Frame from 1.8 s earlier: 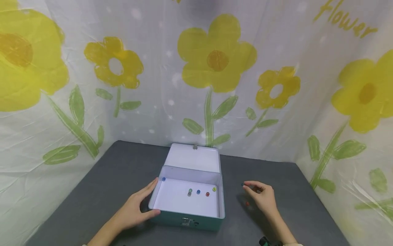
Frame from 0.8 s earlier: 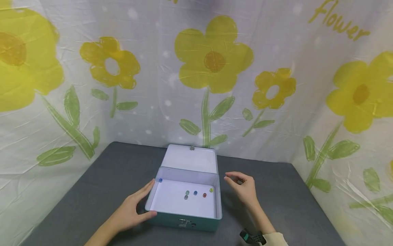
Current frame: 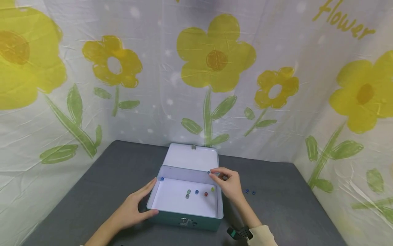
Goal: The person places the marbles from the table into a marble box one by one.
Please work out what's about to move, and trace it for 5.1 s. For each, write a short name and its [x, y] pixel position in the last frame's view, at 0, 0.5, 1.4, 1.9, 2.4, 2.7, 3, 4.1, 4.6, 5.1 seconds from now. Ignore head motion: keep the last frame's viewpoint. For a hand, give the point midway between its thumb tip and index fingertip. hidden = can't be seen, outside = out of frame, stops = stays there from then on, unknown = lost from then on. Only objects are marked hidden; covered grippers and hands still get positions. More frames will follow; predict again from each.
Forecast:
blue glass marble: [209, 172] [201, 171] [191, 170] [189, 173] [168, 189] stops
right hand: [207, 173] [200, 172] [190, 172] [187, 174] [186, 178] [187, 177] [189, 176] [232, 179] [244, 182] [248, 191]

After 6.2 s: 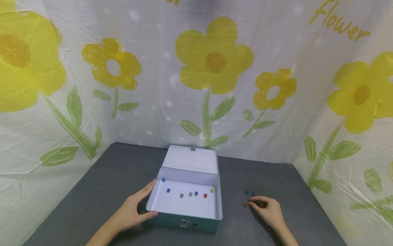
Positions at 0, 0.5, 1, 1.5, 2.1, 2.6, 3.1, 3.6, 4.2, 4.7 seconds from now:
red glass marble: [245, 204] [245, 204] [241, 205] [240, 205] [244, 195] [239, 182] [227, 176] [213, 172] [196, 172] [190, 177]
right hand: [245, 201] [242, 202] [237, 207] [237, 205] [239, 194] [236, 183] [223, 176] [210, 173] [193, 173] [186, 177]

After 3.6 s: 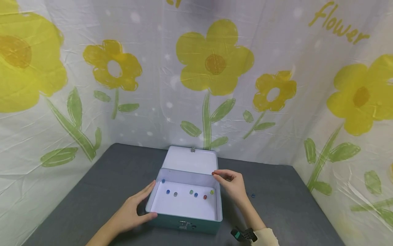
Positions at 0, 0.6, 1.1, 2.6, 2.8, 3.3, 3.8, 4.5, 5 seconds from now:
red glass marble: [213, 174] [196, 173] [190, 178] [178, 195] stops
right hand: [210, 174] [193, 174] [186, 178] [206, 180] [213, 181] [228, 183] [247, 188] [251, 196] [249, 194]

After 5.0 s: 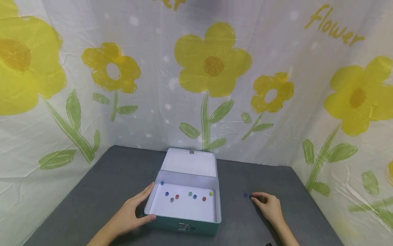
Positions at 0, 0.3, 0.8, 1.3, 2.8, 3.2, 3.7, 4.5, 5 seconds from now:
blue glass marble: [251, 196] [251, 196] [251, 196] [253, 192] [213, 176] [204, 174] [192, 172] [183, 180] [191, 200]
right hand: [248, 195] [247, 196] [248, 195] [250, 192] [211, 177] [202, 175] [191, 173] [182, 180] [182, 180]

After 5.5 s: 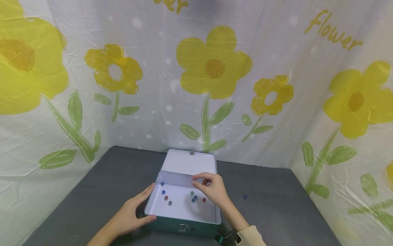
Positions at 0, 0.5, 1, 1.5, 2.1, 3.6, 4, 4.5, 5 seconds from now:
dark blue glass marble: [245, 197] [245, 197] hidden hidden [243, 193] [249, 185] [254, 178] [235, 175] [214, 174]
right hand: [189, 181] [204, 181] [219, 183] [234, 184] [239, 191] [245, 185] [250, 177] [231, 175] [211, 175]

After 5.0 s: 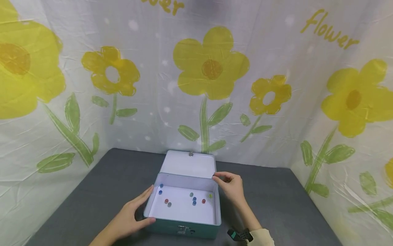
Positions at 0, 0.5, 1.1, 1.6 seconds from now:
dark blue glass marble: [213, 175] [198, 177] [187, 178] [184, 197]
right hand: [210, 176] [195, 178] [184, 179] [184, 178]

